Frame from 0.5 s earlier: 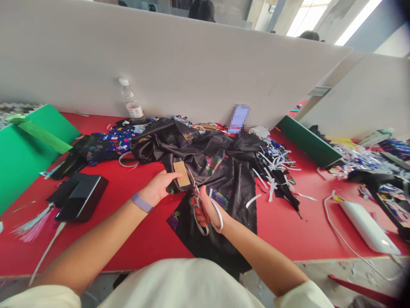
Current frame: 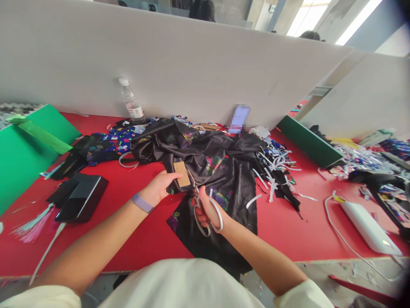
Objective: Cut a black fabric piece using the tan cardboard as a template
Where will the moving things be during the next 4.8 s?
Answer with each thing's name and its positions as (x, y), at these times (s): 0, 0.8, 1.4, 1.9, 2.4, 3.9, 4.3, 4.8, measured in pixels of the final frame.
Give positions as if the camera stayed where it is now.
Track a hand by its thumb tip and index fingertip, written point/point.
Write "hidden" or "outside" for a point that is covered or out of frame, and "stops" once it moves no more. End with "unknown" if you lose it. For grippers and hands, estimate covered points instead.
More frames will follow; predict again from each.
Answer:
right hand: (201, 184)/(194, 204) (200, 182)/(193, 202) (200, 180)/(192, 200) (203, 179)/(193, 200) (202, 179)/(192, 199) (202, 177)/(191, 197) stops

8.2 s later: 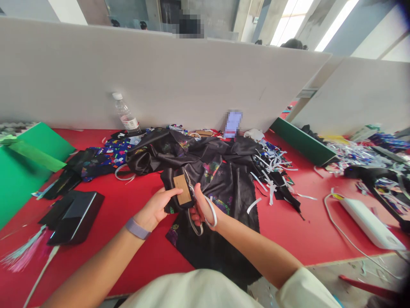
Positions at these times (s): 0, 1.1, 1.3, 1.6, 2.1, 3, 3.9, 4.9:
white-handled scissors: (195, 200) (195, 199) (195, 199) (195, 199) (200, 207) (204, 185) (204, 184) (184, 173)
tan cardboard template: (182, 189) (182, 190) (183, 191) (183, 191) (177, 189) (176, 190) (177, 191) (169, 207)
black satin fabric with floral print: (212, 191) (212, 191) (212, 191) (212, 191) (211, 191) (211, 187) (213, 192) (210, 204)
left hand: (184, 191)/(184, 188) (184, 192)/(186, 189) (185, 193)/(187, 189) (185, 192)/(186, 189) (180, 190)/(181, 188) (179, 190)/(178, 187) (179, 191)/(180, 189) (172, 211)/(180, 196)
right hand: (197, 182)/(186, 204) (195, 181)/(191, 203) (196, 181)/(191, 203) (197, 181)/(192, 204) (196, 192)/(193, 211) (198, 186)/(201, 187) (200, 186)/(202, 186) (178, 188)/(175, 175)

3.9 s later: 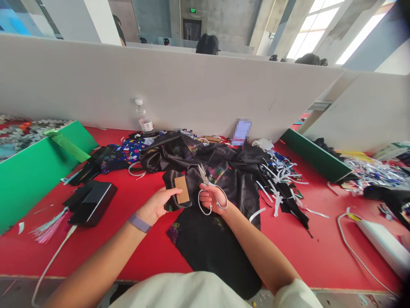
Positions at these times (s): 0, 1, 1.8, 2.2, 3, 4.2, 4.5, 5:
white-handled scissors: (208, 187) (190, 173) (189, 170) (194, 170) (203, 169) (198, 171) (198, 169) (197, 196)
tan cardboard template: (182, 190) (173, 202) (177, 198) (182, 190) (187, 181) (178, 176) (173, 174) (164, 170)
black satin fabric with floral print: (217, 195) (212, 205) (210, 198) (211, 197) (211, 198) (212, 200) (211, 199) (211, 194)
left hand: (184, 191)/(184, 189) (176, 206)/(184, 194) (178, 199)/(186, 189) (181, 183)/(181, 184) (171, 172)/(176, 178) (187, 177)/(186, 175) (182, 176)/(180, 173) (173, 172)/(171, 170)
right hand: (203, 188)/(206, 189) (183, 186)/(181, 175) (187, 188)/(180, 179) unknown

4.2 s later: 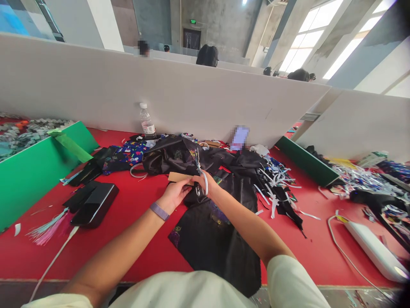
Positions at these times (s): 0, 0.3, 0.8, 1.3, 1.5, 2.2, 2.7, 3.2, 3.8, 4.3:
white-handled scissors: (201, 174) (200, 172) (200, 197) (188, 206) (188, 201) (187, 198) (187, 199) (188, 200) (187, 200) (189, 197)
tan cardboard template: (181, 178) (176, 176) (167, 172) stops
left hand: (189, 180)/(188, 178) (185, 178)/(183, 175) (176, 174)/(174, 172) stops
right hand: (189, 178)/(195, 177) (189, 175)/(194, 174) (194, 190)/(193, 197) (185, 195)/(181, 210) (184, 191)/(180, 206) (187, 187)/(181, 202) (186, 188)/(181, 204) (187, 188)/(182, 203) stops

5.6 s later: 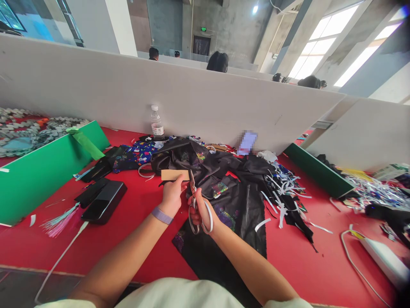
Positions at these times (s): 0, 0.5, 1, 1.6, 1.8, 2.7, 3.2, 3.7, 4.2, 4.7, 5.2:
tan cardboard template: (175, 175) (175, 176) (177, 177) (176, 177) (177, 178) (178, 178) (179, 178) (179, 179) (180, 180) stops
left hand: (186, 174)/(184, 178) (186, 175)/(185, 179) (186, 177)/(186, 180) (187, 177)/(186, 181) (187, 177)/(186, 180) (188, 177)/(187, 181) (188, 178)/(188, 182) (188, 178)/(188, 183) (189, 178)/(188, 183) (191, 181)/(190, 185) (192, 183)/(191, 186)

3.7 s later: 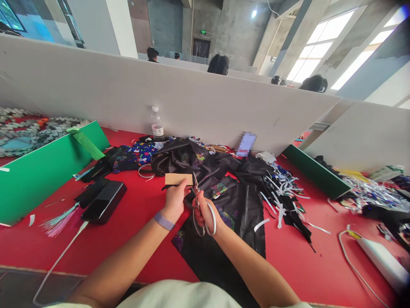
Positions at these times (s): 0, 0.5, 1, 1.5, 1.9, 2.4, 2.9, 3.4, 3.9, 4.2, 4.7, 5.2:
white-handled scissors: (199, 200) (199, 200) (200, 199) (201, 198) (215, 212) (221, 220) (211, 182) (208, 183) (207, 181) (209, 185) (208, 192) (215, 174)
tan cardboard template: (179, 179) (180, 180) (180, 181) (181, 183) (178, 181) (173, 177) (189, 193) (189, 193) (190, 193) (191, 190) (188, 192) (188, 193)
left hand: (188, 179)/(188, 183) (189, 179)/(188, 184) (191, 181)/(190, 185) (191, 184)/(191, 186) (187, 185)/(185, 184) (183, 181)/(180, 180) (194, 201)/(196, 196) (194, 201)/(196, 196) (195, 199)/(196, 194) (194, 187)/(194, 183) (195, 189)/(193, 184) (195, 193)/(194, 186)
right hand: (201, 188)/(194, 205) (202, 188)/(194, 205) (203, 187)/(194, 204) (203, 187)/(195, 203) (211, 199)/(206, 212) (215, 216)/(215, 226) (203, 186)/(203, 185) (196, 195)/(196, 182) (195, 196)/(196, 185) (194, 194)/(194, 188) (191, 196)/(194, 191) (204, 181)/(207, 173)

